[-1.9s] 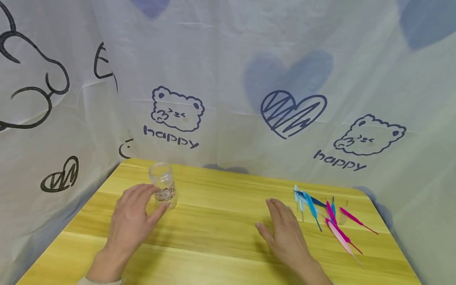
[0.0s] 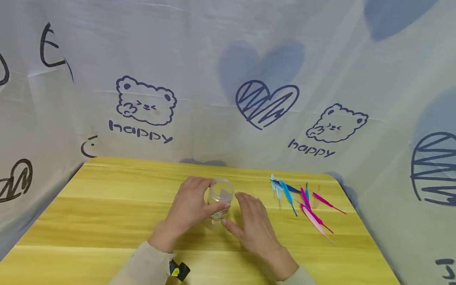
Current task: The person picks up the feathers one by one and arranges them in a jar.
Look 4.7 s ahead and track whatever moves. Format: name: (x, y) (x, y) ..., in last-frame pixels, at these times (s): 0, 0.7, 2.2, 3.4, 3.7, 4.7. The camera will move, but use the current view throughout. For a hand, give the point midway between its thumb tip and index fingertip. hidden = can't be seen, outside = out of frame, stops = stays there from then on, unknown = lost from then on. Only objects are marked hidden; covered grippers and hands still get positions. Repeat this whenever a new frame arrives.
clear plastic jar: (220, 200) (230, 208) (226, 206) stops
light pink feather: (313, 221) (313, 221) (313, 221) (313, 221) (313, 221) (307, 211)
magenta feather: (316, 218) (316, 218) (316, 218) (316, 218) (316, 218) (307, 210)
left hand: (221, 192) (230, 200) (227, 200) stops
right hand: (228, 204) (231, 206) (230, 207) (298, 191) (304, 200) (305, 215)

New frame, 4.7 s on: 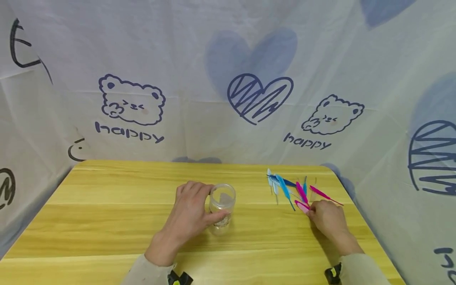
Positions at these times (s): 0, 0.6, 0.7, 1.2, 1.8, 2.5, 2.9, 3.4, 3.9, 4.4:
light pink feather: (304, 209) (297, 209) (298, 208) (306, 213) (307, 214) (305, 213) (304, 212) (303, 211) (298, 206) (290, 196)
magenta feather: (305, 205) (296, 206) (296, 205) (305, 209) (308, 210) (306, 209) (304, 207) (303, 206) stops
right hand: (303, 210) (296, 207) (298, 207) (309, 209) (312, 216) (308, 215) (307, 212) (305, 214) (296, 204) (290, 195)

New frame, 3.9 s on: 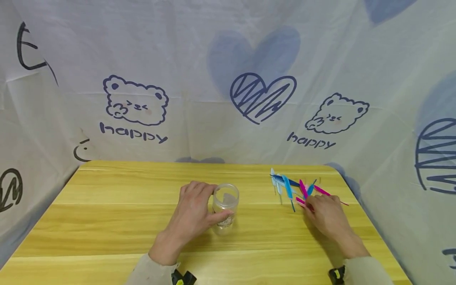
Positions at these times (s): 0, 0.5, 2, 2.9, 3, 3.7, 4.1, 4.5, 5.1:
light pink feather: (302, 206) (294, 195) (256, 156) (233, 175) (233, 175) (230, 179) (229, 184) hidden hidden
right hand: (300, 204) (294, 195) (253, 165) (231, 180) (231, 180) (229, 184) (229, 184) (229, 183) (254, 186)

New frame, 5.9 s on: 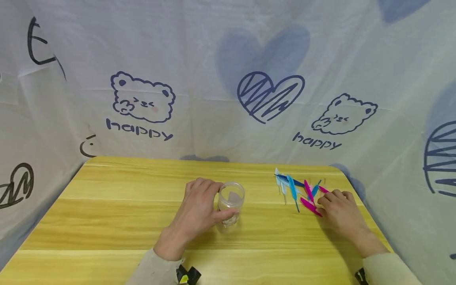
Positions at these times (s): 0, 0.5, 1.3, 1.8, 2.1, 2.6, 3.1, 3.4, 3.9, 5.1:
magenta feather: (311, 207) (312, 208) (311, 209) (309, 207) (310, 206) (311, 206) (307, 199) (297, 193) (281, 183) (249, 165)
right hand: (313, 204) (317, 210) (314, 210) (313, 209) (312, 209) (312, 210) (305, 199) (296, 191) (281, 182) (249, 167)

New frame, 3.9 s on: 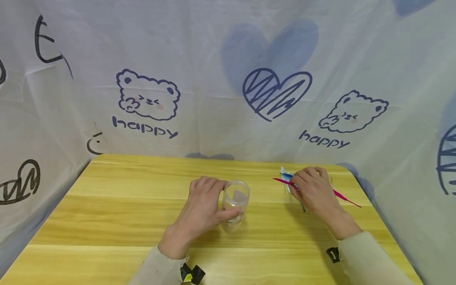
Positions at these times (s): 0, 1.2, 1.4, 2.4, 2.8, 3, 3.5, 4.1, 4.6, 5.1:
magenta feather: (286, 183) (254, 164) (249, 162) (240, 178) (239, 182) (229, 204) stops
right hand: (286, 182) (254, 166) (248, 167) (239, 182) (239, 183) (238, 184) (239, 182) (272, 176) (305, 180) (322, 187)

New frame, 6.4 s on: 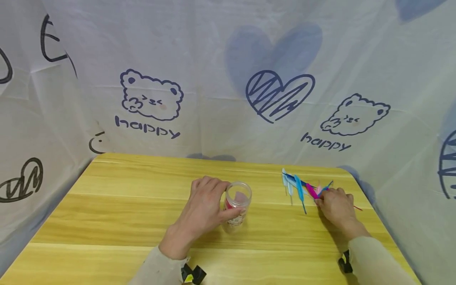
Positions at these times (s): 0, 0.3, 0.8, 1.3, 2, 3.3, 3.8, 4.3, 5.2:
magenta feather: (311, 192) (309, 194) (311, 195) (312, 193) (308, 190) (270, 172) (252, 168) (241, 167) (237, 186)
right hand: (311, 198) (311, 198) (313, 197) (312, 198) (310, 192) (272, 176) (255, 172) (244, 175) (240, 183)

